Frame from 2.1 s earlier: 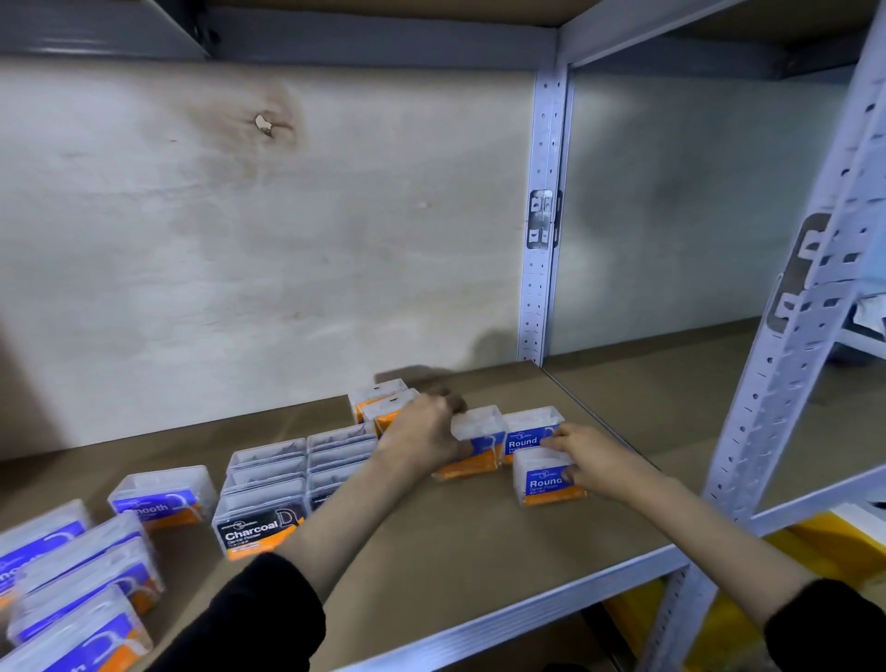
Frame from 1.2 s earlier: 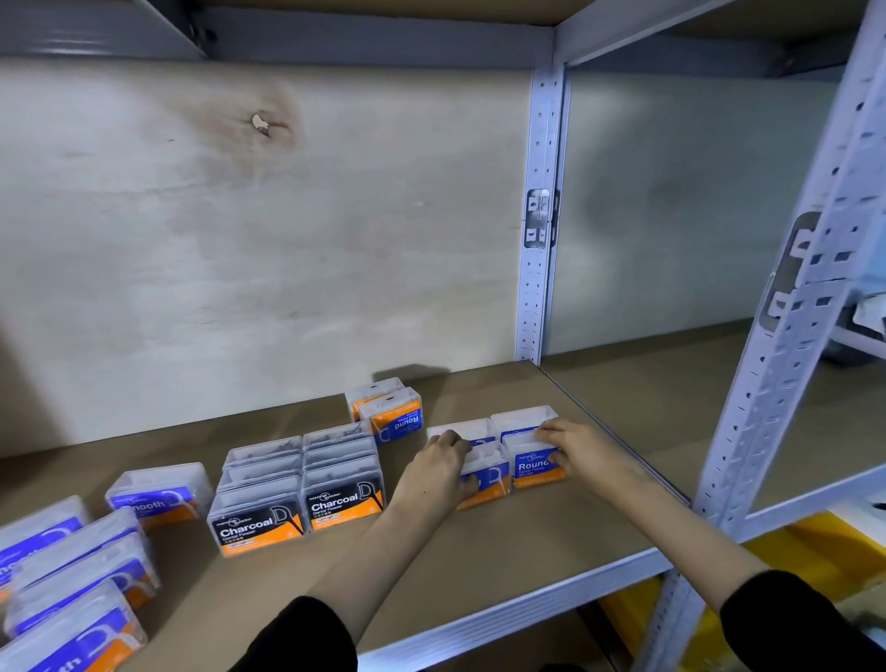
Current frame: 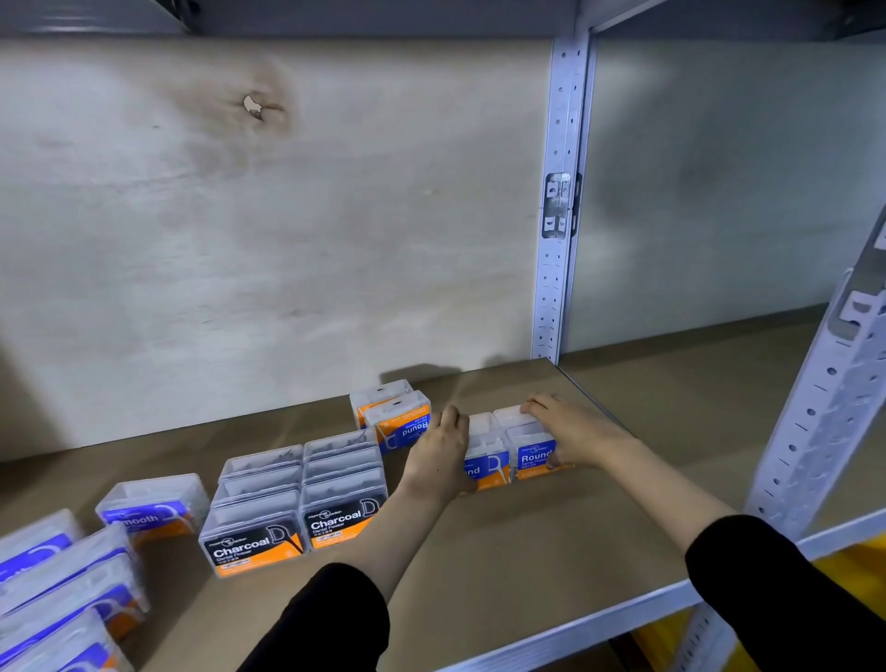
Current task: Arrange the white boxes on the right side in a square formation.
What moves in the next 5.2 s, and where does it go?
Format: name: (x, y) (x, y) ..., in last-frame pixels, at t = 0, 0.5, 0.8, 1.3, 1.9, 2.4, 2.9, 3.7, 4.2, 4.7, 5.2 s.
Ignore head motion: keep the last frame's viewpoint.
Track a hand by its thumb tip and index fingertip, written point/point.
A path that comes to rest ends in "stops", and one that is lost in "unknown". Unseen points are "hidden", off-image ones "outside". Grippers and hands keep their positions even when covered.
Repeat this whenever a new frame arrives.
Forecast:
white Round floss box: (478, 424) (472, 417) (470, 415) (470, 415) (451, 423) stops
white Round floss box: (482, 463) (476, 453) (474, 452) (474, 451) (461, 447) stops
white Round floss box: (537, 450) (529, 444) (528, 441) (528, 439) stops
white Round floss box: (378, 398) (378, 398) (378, 398) (378, 398) (378, 398) (364, 409) (356, 407) (349, 393) (322, 414) (326, 390) (397, 377)
white Round floss box: (401, 421) (401, 421) (401, 421) (401, 421) (401, 421) (393, 427) (408, 400) (440, 385) (452, 395) (455, 372) (498, 370)
left hand: (477, 472)/(468, 412) (471, 463)/(463, 402) (468, 462)/(463, 401) (474, 456)/(462, 402) (371, 381)/(379, 367) (371, 398)/(367, 381) (344, 403)/(342, 382) (341, 400)/(326, 382) (314, 419)/(304, 389) (325, 393)/(327, 367) (396, 374)/(391, 352)
right hand: (543, 456)/(517, 401) (533, 448)/(511, 396) (532, 449)/(509, 395) (528, 446)/(511, 397) (442, 395)/(435, 385) (379, 418)/(367, 402) (400, 401)/(396, 372) (449, 390)/(460, 373) (452, 399)/(464, 372) (453, 376)/(459, 352) (505, 374)/(493, 347)

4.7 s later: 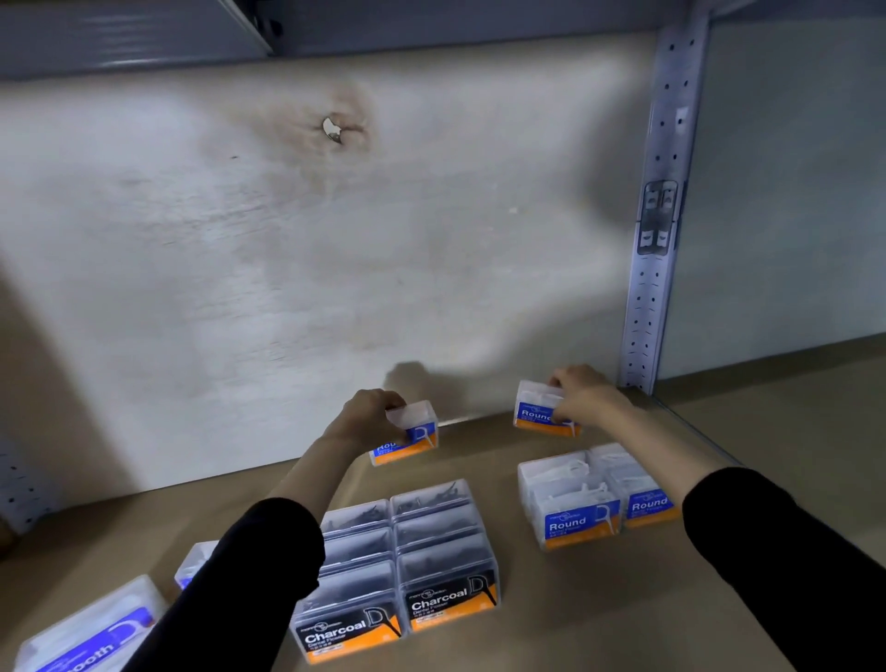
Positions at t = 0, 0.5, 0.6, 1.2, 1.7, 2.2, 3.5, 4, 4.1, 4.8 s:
white Round floss box: (612, 457) (612, 457) (612, 457) (612, 457) (612, 457) (612, 457) (612, 457) (612, 457) (612, 457) (631, 452)
white Round floss box: (647, 499) (647, 499) (647, 499) (647, 499) (647, 499) (647, 499) (647, 499) (647, 499) (647, 499) (655, 478)
white Round floss box: (404, 432) (500, 426) (528, 449) (618, 577) (626, 575) (608, 551) (602, 536) (597, 546) stops
white Round floss box: (545, 410) (616, 417) (647, 434) (702, 548) (699, 546) (681, 530) (669, 514) (671, 518) stops
left hand: (405, 436)/(403, 405) (504, 425)/(491, 397) (536, 453)/(518, 419) (635, 586)/(605, 529) (623, 585)/(615, 516) (634, 668)/(616, 579) (642, 651)/(621, 564) (524, 519)/(506, 490) (518, 517)/(505, 488) (513, 504)/(518, 477)
right hand: (547, 417)/(550, 388) (632, 424)/(610, 389) (671, 445)/(641, 408) (734, 558)/(681, 502) (736, 554)/(708, 500) (716, 523)/(689, 484) (698, 512)/(677, 476) (740, 463)/(706, 446) (727, 463)/(697, 447) (690, 451)/(658, 444)

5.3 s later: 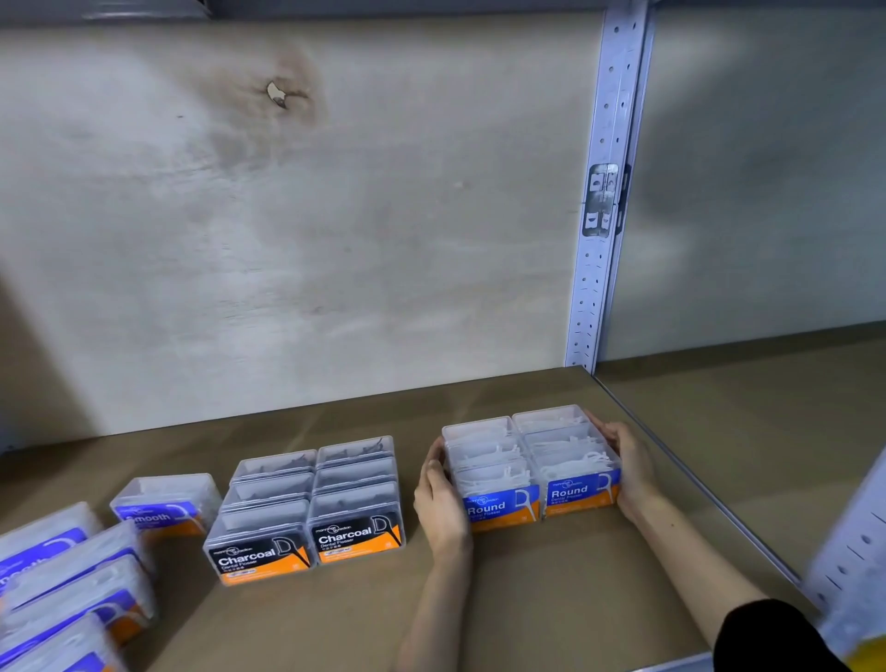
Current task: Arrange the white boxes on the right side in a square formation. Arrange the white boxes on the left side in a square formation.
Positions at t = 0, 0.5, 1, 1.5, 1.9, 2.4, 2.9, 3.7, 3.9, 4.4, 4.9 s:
white Smooth floss box: (42, 546) (42, 546) (42, 546) (42, 546) (42, 546) (42, 546) (42, 546) (41, 553) (27, 543) (24, 531) (25, 531)
white Smooth floss box: (165, 506) (165, 506) (165, 506) (165, 506) (165, 506) (165, 506) (165, 506) (134, 506) (111, 507) (69, 516) (31, 523)
left hand: (430, 463)/(443, 440) (430, 461)/(442, 439) (427, 466)/(439, 446) (421, 523)/(429, 497) (455, 587)/(458, 556) (343, 660)/(351, 620) (81, 634)/(118, 608) outside/(31, 520) outside/(21, 507) outside/(26, 499) outside/(25, 492)
right hand: (608, 424)/(587, 429) (605, 425)/(578, 421) (630, 432)/(594, 423) (680, 490)/(639, 475) (634, 532)/(601, 570) (378, 617)/(384, 665) (189, 594)/(204, 591) (176, 488)/(170, 469) (156, 491)/(151, 467) (129, 503)/(131, 481) (119, 503)/(121, 477)

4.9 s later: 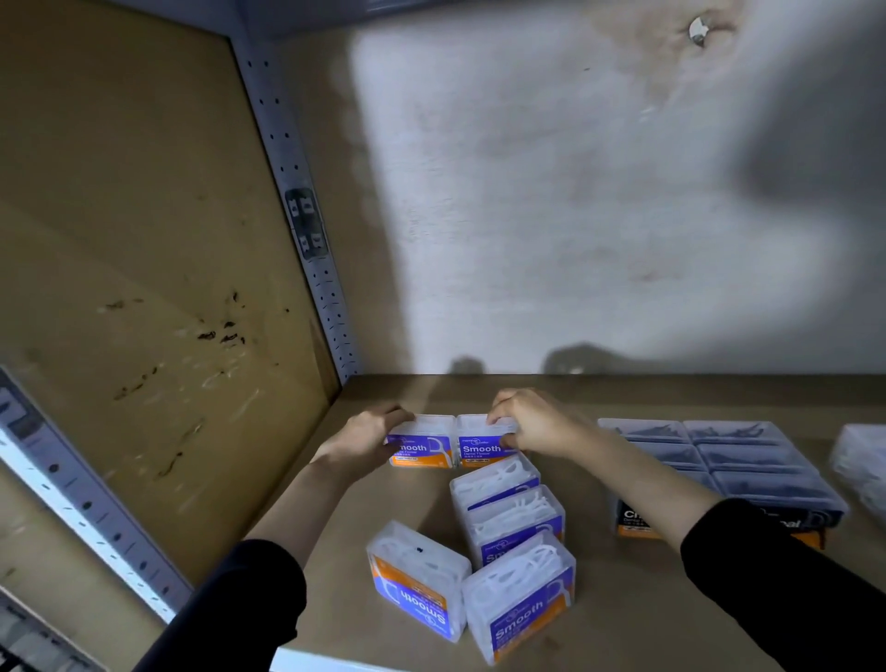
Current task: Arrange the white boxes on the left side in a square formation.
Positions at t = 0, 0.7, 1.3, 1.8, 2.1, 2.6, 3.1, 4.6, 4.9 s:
white Smooth floss box: (421, 442) (412, 461) stops
white Smooth floss box: (487, 439) (484, 463) stops
white Smooth floss box: (494, 479) (490, 488) (489, 489) (488, 488) (486, 488) (511, 467) (493, 467) (490, 468) (491, 458)
white Smooth floss box: (418, 582) (421, 588) (402, 541) (362, 530) (366, 530) (407, 486) (412, 473) (418, 468) (413, 458)
left hand: (402, 440)/(411, 410) (437, 583)/(466, 535) (380, 575)/(371, 520) (359, 607)/(332, 529) (359, 543)/(359, 489) (390, 489)/(396, 453) (393, 477)/(400, 446) (409, 468)/(421, 430) (479, 512)/(486, 500)
right hand: (495, 436)/(484, 413) (476, 475)/(467, 456) (478, 475)/(471, 462) (484, 483)/(475, 463) (492, 479)/(478, 464) (516, 459)/(509, 436) (510, 458)/(501, 433) (506, 452)/(497, 433) (517, 506)/(502, 482)

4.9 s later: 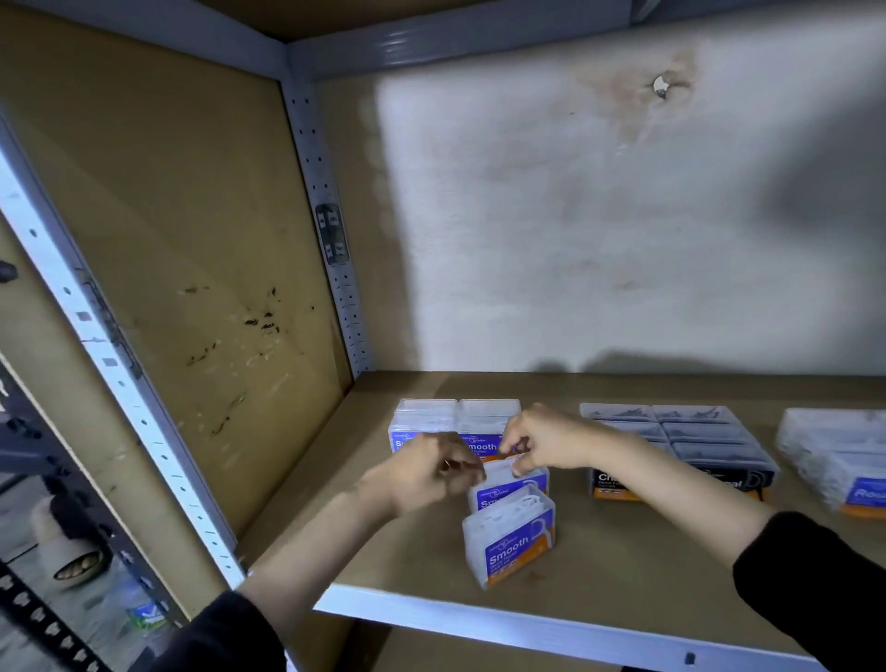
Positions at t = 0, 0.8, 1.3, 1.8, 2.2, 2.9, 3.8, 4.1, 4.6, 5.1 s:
white Smooth floss box: (509, 481) (504, 483) (497, 472) (492, 465) (488, 462) (491, 464) (490, 466) stops
white Smooth floss box: (511, 535) (440, 506) (433, 482) (425, 462) (423, 459) (418, 460) (417, 462) stops
left hand: (478, 467)/(483, 461) (418, 532)/(435, 510) (404, 477)/(418, 444) (399, 459)/(412, 424) (401, 457)/(410, 426) (374, 430)/(377, 415) (391, 417)/(415, 408) stops
right hand: (510, 468)/(497, 451) (527, 478)/(504, 449) (518, 469)/(497, 439) (515, 459)/(494, 435) (508, 455)/(488, 433) (549, 423)/(530, 411) (522, 415)/(499, 416) (522, 421)/(500, 413) (520, 418)/(494, 423) (523, 426)/(505, 413)

